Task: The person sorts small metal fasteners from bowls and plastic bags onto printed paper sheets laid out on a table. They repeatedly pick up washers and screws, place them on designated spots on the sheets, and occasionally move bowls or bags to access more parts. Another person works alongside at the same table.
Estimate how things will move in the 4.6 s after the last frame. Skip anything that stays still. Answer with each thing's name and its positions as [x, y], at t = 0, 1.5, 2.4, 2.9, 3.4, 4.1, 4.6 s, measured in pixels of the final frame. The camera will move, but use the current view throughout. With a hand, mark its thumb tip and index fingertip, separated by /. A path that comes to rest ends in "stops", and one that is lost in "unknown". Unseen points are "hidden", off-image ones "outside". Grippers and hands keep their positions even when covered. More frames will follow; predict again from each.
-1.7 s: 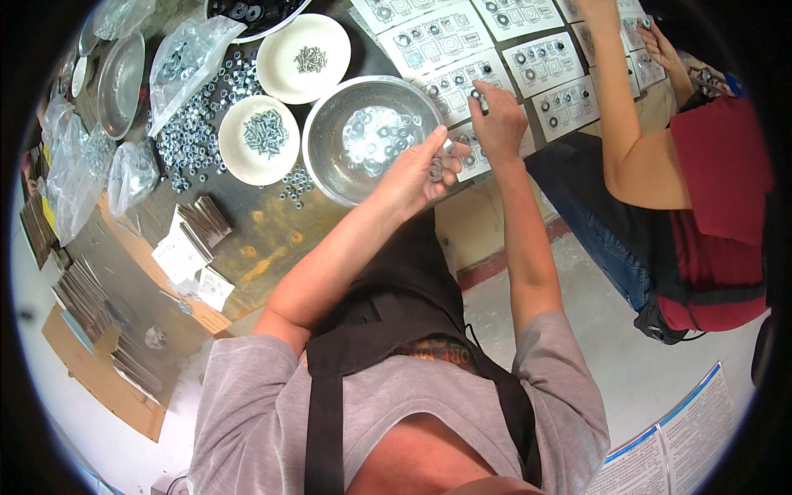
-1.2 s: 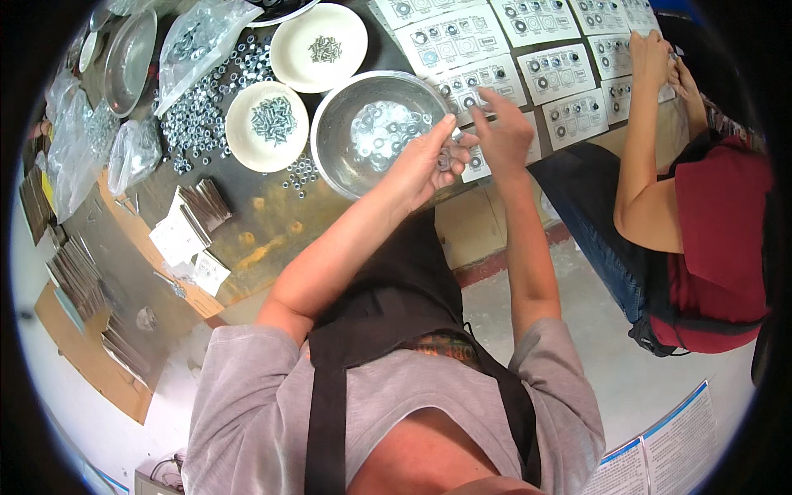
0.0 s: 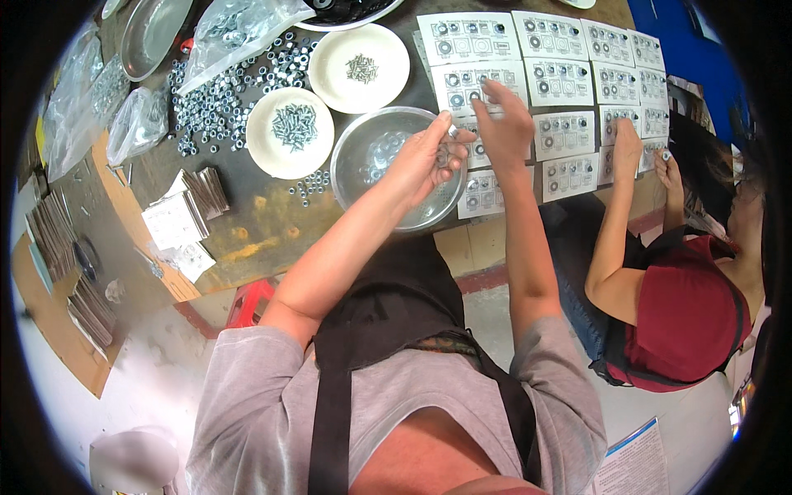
handful of metal nuts: [447, 146] [443, 93] [504, 110] [509, 91] [540, 134] [520, 130] [534, 144]
metal nut: hidden hidden hidden hidden [567, 118] [559, 91] [568, 88]
left hand: [444, 113]/[469, 140] [440, 68]/[466, 88] [507, 77]/[523, 108] [510, 56]/[530, 92] [557, 93]/[563, 130] [529, 98]/[541, 131] [549, 108]/[554, 141]
right hand: [479, 104]/[485, 84] [469, 60]/[469, 41] [553, 59]/[562, 51] [542, 61]/[548, 43] [561, 126]/[567, 96] [555, 96]/[563, 85] [552, 141]/[557, 121]

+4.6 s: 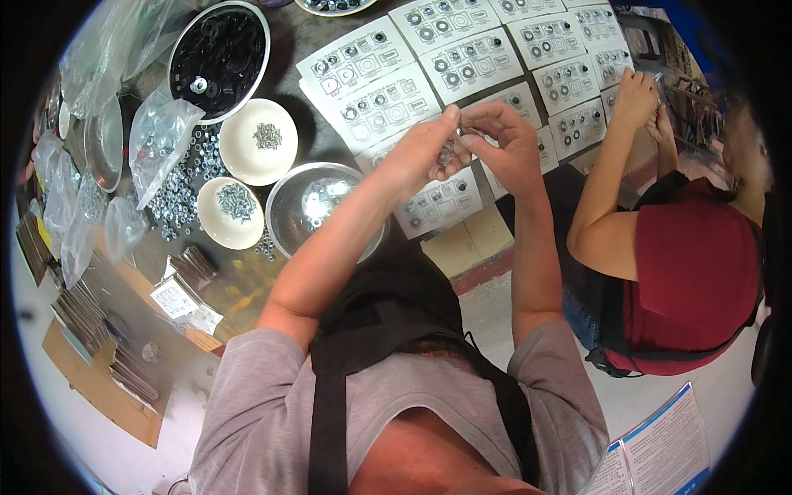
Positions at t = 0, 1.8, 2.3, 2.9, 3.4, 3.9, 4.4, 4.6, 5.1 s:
handful of metal nuts: [447, 152] [464, 216] hidden hidden [460, 170] [438, 204] [398, 226] hidden hidden
metal nut: hidden [481, 212] [511, 170] hidden hidden hidden hidden hidden hidden
left hand: [450, 107]/[473, 139] [481, 198]/[489, 205] [475, 184]/[482, 178] [466, 162]/[462, 144] [464, 157]/[459, 143] [442, 178]/[454, 169] [385, 192]/[413, 210] [356, 234]/[365, 274] [321, 220]/[346, 213]
right hand: [465, 142]/[466, 117] [483, 214]/[497, 198] [508, 174]/[517, 165] [498, 137]/[507, 119] [498, 134]/[498, 115] [440, 68]/[454, 59] [447, 84]/[457, 76] [421, 181]/[423, 176] [369, 294]/[370, 288]

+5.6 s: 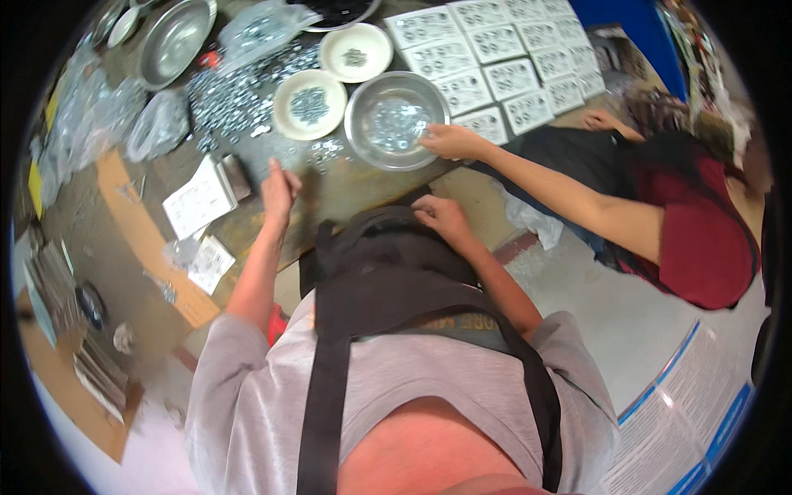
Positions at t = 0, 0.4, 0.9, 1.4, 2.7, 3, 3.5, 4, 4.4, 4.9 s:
small plastic bag of washers: [157, 124] [157, 124] [157, 124] [161, 119] [258, 64] [258, 54] [272, 49] [267, 62] [270, 61] [259, 68]
left hand: [273, 157]/[297, 187] [242, 130]/[268, 142] [280, 39]/[280, 42] [178, 113]/[172, 118] [241, 82]/[240, 84] [240, 75]/[242, 74] [262, 38]/[268, 45] [251, 54]/[258, 56] [263, 53]/[262, 55] [251, 57]/[247, 57]
right hand: [419, 214]/[418, 207] [402, 179]/[400, 174] [378, 164]/[376, 161] [288, 151]/[280, 144] [397, 185]/[395, 178] [398, 188]/[398, 181] [401, 191]/[399, 181] [403, 195]/[403, 188] stops

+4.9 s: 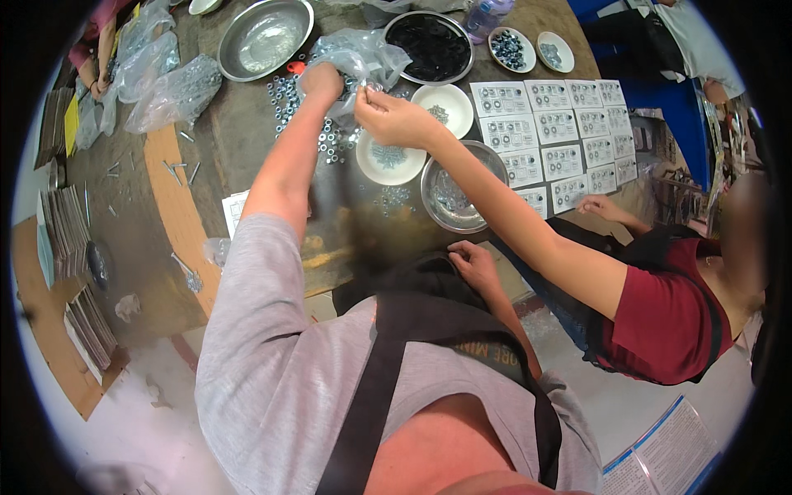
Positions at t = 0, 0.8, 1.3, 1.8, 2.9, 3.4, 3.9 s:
handful of silver washers: hidden [455, 192] [504, 244] [501, 236] [515, 205] [501, 194] [503, 173]
silver washer: hidden hidden hidden hidden [521, 198] [518, 174] hidden
left hand: [337, 80]/[331, 78] [448, 184]/[449, 179] [506, 237]/[509, 239] [507, 230]/[507, 231] [517, 199]/[517, 196] [505, 187]/[503, 180] [506, 167]/[500, 156]
right hand: [452, 255]/[452, 249] [469, 210]/[469, 193] [508, 245]/[508, 243] [523, 234]/[522, 233] [525, 197]/[523, 194] [519, 173]/[522, 171] [521, 155]/[518, 154]

